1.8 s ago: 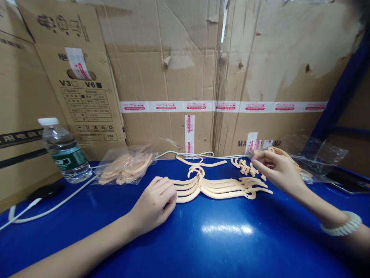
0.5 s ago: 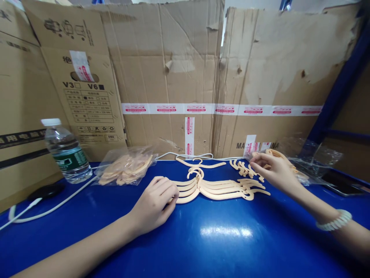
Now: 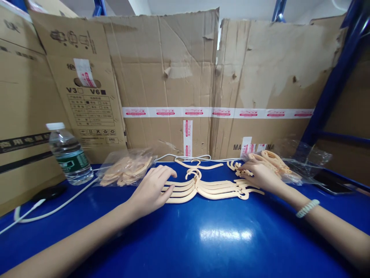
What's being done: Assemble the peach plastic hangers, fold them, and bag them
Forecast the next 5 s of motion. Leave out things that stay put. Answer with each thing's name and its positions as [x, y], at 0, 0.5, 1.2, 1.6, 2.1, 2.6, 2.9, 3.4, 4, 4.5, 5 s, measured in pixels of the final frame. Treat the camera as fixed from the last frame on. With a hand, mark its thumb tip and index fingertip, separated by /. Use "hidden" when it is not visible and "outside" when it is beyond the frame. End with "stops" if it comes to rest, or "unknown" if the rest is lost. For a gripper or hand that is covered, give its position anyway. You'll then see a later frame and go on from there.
peach plastic hanger: [197, 166] [197, 167] [197, 165] [199, 171] [196, 182] [196, 182] [196, 181] [193, 175] [196, 183] [198, 193] [200, 194]
peach hanger end piece: hidden hidden hidden [253, 157] [239, 156] [240, 171] [238, 172] [243, 170] [249, 184] [256, 201] [256, 201]
left hand: [172, 183]/[175, 180] [181, 170]/[188, 167] [187, 165]/[187, 164] [182, 178]/[182, 179] [178, 195]/[185, 191] [177, 192]/[186, 187] [176, 192]/[186, 188] [179, 193]/[187, 188] [179, 197]/[185, 197] [181, 206]/[187, 207] [180, 205]/[187, 206]
right hand: [241, 173]/[237, 173] [241, 173]/[232, 172] [252, 156]/[246, 156] [252, 154]/[247, 155] [236, 169]/[239, 166] [233, 175]/[235, 181] [231, 177]/[232, 182] [230, 178]/[236, 179] [250, 180]/[248, 178] [262, 172]/[247, 165] [243, 172]/[227, 170]

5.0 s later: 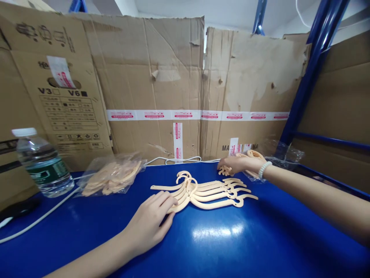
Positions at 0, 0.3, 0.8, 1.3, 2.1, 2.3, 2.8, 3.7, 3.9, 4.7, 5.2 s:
peach plastic hanger: [190, 196] [190, 196] [190, 196] [192, 179] [190, 179] [190, 179] [190, 179] [195, 182] [200, 183] [208, 180] [207, 182]
peach plastic hanger: [190, 192] [190, 192] [190, 191] [192, 176] stops
peach plastic hanger: [190, 188] [190, 188] [189, 188] [192, 174] stops
peach plastic hanger: [189, 185] [189, 185] [189, 185] [191, 172] stops
peach plastic hanger: [188, 182] [188, 182] [188, 182] [190, 170] stops
peach hanger end piece: [243, 198] [243, 198] [252, 203] [245, 184] [232, 180] [232, 180] [232, 180] [242, 183] [242, 183] hidden hidden
peach hanger end piece: hidden hidden hidden hidden [205, 162] [206, 154] [169, 191] [143, 185] [143, 184] [149, 184] [151, 184]
pile of peach hanger end pieces: [226, 171] [210, 167] [212, 165] stops
left hand: [171, 210]/[178, 210] [170, 210]/[176, 209] [175, 205]/[175, 185] [186, 186]/[180, 172] [198, 243]/[206, 219] [194, 232]/[201, 214] [186, 189]/[180, 198] [163, 186]/[159, 190] [162, 184]/[158, 188] [162, 190]/[157, 194] [163, 191]/[158, 195]
right hand: [231, 171]/[216, 171] [205, 168]/[204, 165] [208, 209]/[204, 185] [209, 186]/[204, 173] [205, 162]/[206, 160] [209, 154]/[210, 157] [184, 195]/[189, 202] [210, 188]/[211, 191] [213, 185]/[211, 184] [219, 184]/[214, 185] [219, 185]/[214, 185]

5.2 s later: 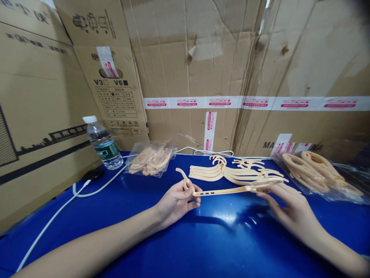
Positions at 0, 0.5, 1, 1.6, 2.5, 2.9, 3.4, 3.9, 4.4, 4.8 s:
peach plastic hanger: [247, 188] [243, 193] [239, 180] [233, 196] [229, 187] stops
peach hanger end piece: hidden [298, 196] [316, 217] [332, 222] hidden hidden hidden hidden [301, 200] [301, 200]
peach hanger end piece: [185, 178] [181, 179] [174, 184] [177, 204] [177, 186] [177, 186] [178, 187] [177, 189] stops
left hand: [198, 189]/[191, 190] [199, 189]/[189, 191] [198, 186]/[187, 189] [220, 264]/[234, 242] [214, 240]/[223, 214] [210, 233]/[214, 201] [210, 232]/[214, 202] [209, 231]/[212, 202] [212, 248]/[229, 232] [212, 248]/[230, 236]
right hand: [262, 193]/[256, 192] [262, 199]/[253, 197] [258, 196]/[251, 192] [252, 208]/[254, 215] [254, 195]/[252, 193] [282, 199]/[284, 201] [278, 193]/[280, 196] [276, 193]/[287, 200] [277, 174]/[273, 175] [251, 160]/[247, 161]

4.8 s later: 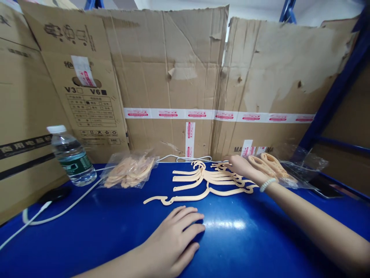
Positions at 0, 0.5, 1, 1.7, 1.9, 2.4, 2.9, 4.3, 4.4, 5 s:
peach plastic hanger: [202, 178] [202, 178] [202, 178] [202, 178] [202, 178] [204, 170] [219, 166] [216, 185] [214, 186] [211, 188]
peach hanger end piece: hidden [217, 162] [215, 180] [193, 214] [185, 207] [167, 188] [159, 182] [163, 186] [161, 186] [157, 184]
left hand: [194, 246]/[209, 231] [196, 244]/[206, 231] [199, 234]/[208, 226] [201, 212]/[198, 219] [194, 204]/[190, 211] [180, 189]/[173, 190] [172, 181]/[169, 187] [178, 190]/[173, 195] [177, 190]/[171, 194] [176, 189]/[166, 192]
right hand: [225, 163]/[222, 164] [215, 162]/[215, 160] [218, 180]/[223, 184] [204, 211]/[203, 213] [222, 182]/[220, 183] [225, 179]/[226, 180] [236, 179]/[235, 178] [235, 183]/[236, 184] [234, 184]/[236, 186] [234, 189]/[237, 192]

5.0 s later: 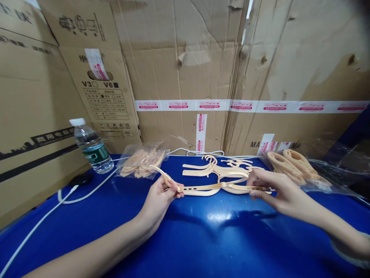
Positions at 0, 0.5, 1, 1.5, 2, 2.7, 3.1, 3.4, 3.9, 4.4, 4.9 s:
peach plastic hanger: [223, 185] [222, 174] [229, 161] [223, 197] [222, 190] stops
peach hanger end piece: [166, 177] [162, 176] [173, 168] [164, 200] [169, 196] [171, 189] stops
left hand: [185, 184]/[175, 186] [184, 181]/[174, 184] [203, 219]/[206, 219] [205, 248]/[219, 227] [206, 243]/[214, 214] [204, 233]/[208, 205] [197, 224]/[201, 193] stops
right hand: [250, 189]/[253, 192] [248, 192]/[254, 193] [252, 183]/[254, 183] [255, 205]/[255, 206] [254, 197]/[246, 189] [255, 197]/[248, 192] [267, 199]/[257, 195] [271, 198]/[261, 191] [272, 197]/[266, 192] [277, 196]/[265, 185] [281, 197]/[272, 189]

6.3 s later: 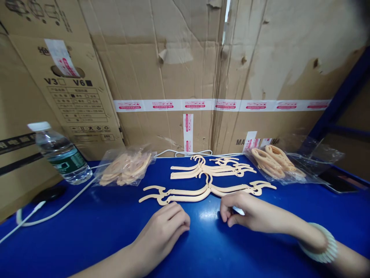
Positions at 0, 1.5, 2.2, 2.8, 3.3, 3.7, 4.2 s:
peach plastic hanger: [201, 171] [201, 171] [201, 171] [201, 171] [201, 171] [202, 171] [208, 151]
peach hanger end piece: hidden hidden [208, 155] [217, 150] [174, 213] [167, 201] [142, 180]
left hand: [186, 222]/[186, 231] [184, 224]/[179, 239] [190, 238]/[197, 240] [189, 240]/[197, 241] [193, 219]/[192, 223] [183, 203]/[182, 211] [166, 182]/[162, 184]
right hand: [228, 220]/[226, 224] [222, 202]/[220, 202] [208, 161]/[208, 155] [220, 152]/[219, 152] [193, 229]/[198, 226] [222, 175]/[221, 175] [225, 166]/[226, 165]

